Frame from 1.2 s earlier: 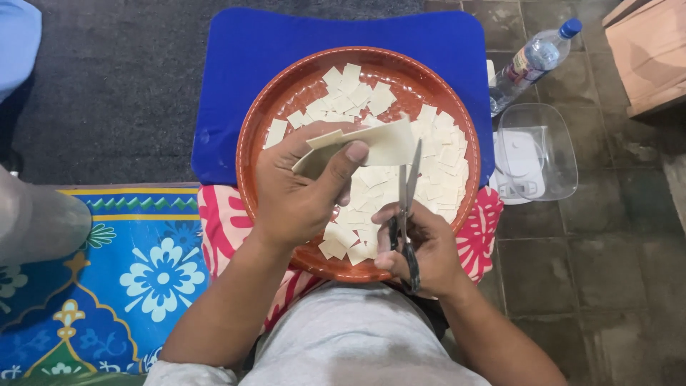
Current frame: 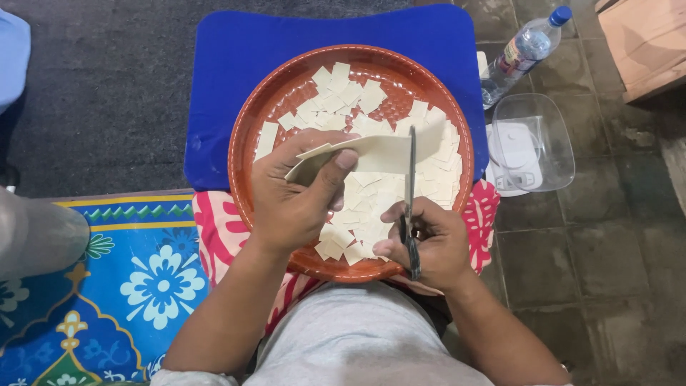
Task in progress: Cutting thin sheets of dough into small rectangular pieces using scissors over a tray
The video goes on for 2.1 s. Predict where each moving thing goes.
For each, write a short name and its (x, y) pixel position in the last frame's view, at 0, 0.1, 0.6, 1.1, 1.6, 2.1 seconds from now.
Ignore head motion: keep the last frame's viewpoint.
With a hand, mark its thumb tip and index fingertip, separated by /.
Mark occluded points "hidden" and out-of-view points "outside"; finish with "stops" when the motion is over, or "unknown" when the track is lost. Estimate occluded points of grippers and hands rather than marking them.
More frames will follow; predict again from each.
black-handled scissors: (409, 214) (409, 214) (390, 233) (401, 216) (437, 193) (468, 171)
folded strip of pale dough sheets: (359, 152) (356, 151) (353, 140) (364, 163) (370, 169) (352, 179)
left hand: (350, 162)/(349, 145) (350, 161)/(349, 145) (352, 153)/(343, 132) (380, 173)/(370, 153) (386, 181)/(379, 147) (358, 178)/(366, 162)
right hand: (376, 253)/(387, 221) (376, 253)/(389, 222) (367, 282)/(370, 232) (374, 265)/(378, 226) (396, 226)/(411, 195) (413, 191)/(438, 171)

